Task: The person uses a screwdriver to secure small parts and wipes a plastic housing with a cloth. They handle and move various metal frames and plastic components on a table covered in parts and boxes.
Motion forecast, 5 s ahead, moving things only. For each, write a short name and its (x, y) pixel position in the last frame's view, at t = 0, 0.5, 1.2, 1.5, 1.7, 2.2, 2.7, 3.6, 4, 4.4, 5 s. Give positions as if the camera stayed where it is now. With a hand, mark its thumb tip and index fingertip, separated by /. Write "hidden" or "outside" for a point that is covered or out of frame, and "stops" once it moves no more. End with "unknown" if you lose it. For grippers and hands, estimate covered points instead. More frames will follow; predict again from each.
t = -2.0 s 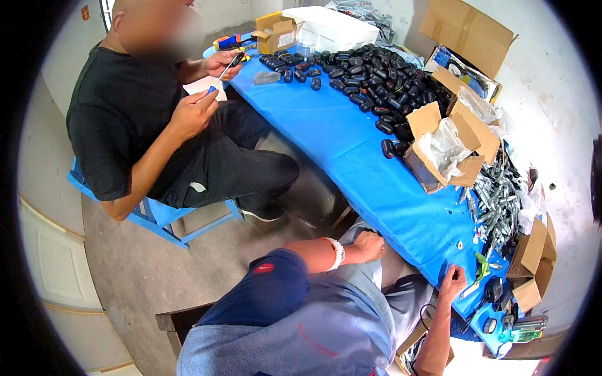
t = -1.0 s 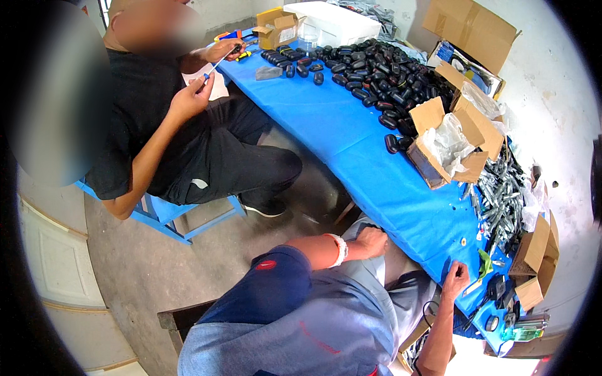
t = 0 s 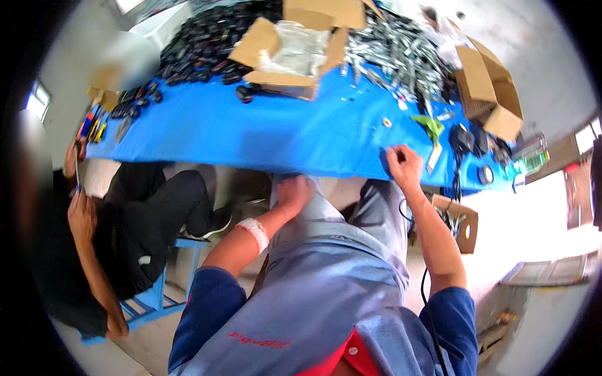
green cloth: (430, 127) (430, 127) (427, 123) (414, 122) (435, 105) (433, 116) (385, 154) (371, 144) (403, 145) (397, 146) (378, 152)
silver metal frame: hidden (428, 104) (428, 104) (428, 104) (428, 104) (432, 101) (372, 142) (385, 147) (386, 150) (385, 150) (375, 151)
left hand: (309, 182)/(303, 187) (308, 189)/(300, 189) (369, 171)/(351, 178) (358, 132)/(344, 144) (363, 142)/(350, 152) (364, 141)/(351, 153) (369, 142)/(360, 155) (370, 148)/(359, 155) (371, 151)/(359, 157) stops
right hand: (390, 151)/(393, 153) (386, 152)/(391, 155) (432, 129)/(437, 129) (424, 126)/(429, 126) (436, 109)/(441, 110) (433, 121)/(438, 120) (396, 156)/(393, 140) (387, 156)/(388, 139) (407, 151)/(407, 143) (400, 155)/(399, 148) (385, 158)/(383, 144)

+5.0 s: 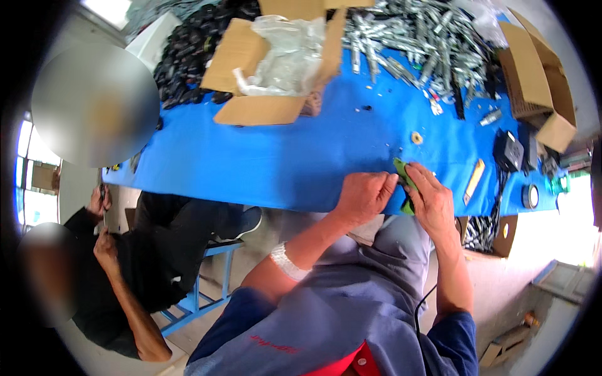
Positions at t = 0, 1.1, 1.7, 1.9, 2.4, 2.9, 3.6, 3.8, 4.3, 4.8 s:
green cloth: (404, 177) (421, 172) (430, 165) (444, 158) (416, 169) (401, 170) (463, 168) (509, 200) (525, 252) (460, 216)
silver metal frame: (399, 180) (400, 179) (405, 182) (409, 184) (398, 185) (393, 178) (401, 173) (399, 168) (407, 175) (457, 214)
left hand: (396, 177)/(383, 188) (400, 168)/(391, 180) (398, 167)/(389, 181) (398, 168)/(389, 180) (396, 172)/(390, 179) (383, 176)/(377, 184) (369, 165)/(363, 190) (365, 159)/(361, 187) (371, 164)/(366, 193) (441, 199)/(425, 224)
right hand: (412, 188)/(410, 170) (424, 177)/(422, 160) (439, 172)/(438, 156) (446, 170)/(446, 155) (418, 179)/(415, 161) (405, 186)/(404, 169) (463, 181)/(469, 163) (511, 206)/(513, 196) (528, 251)/(527, 247) (452, 227)/(467, 201)

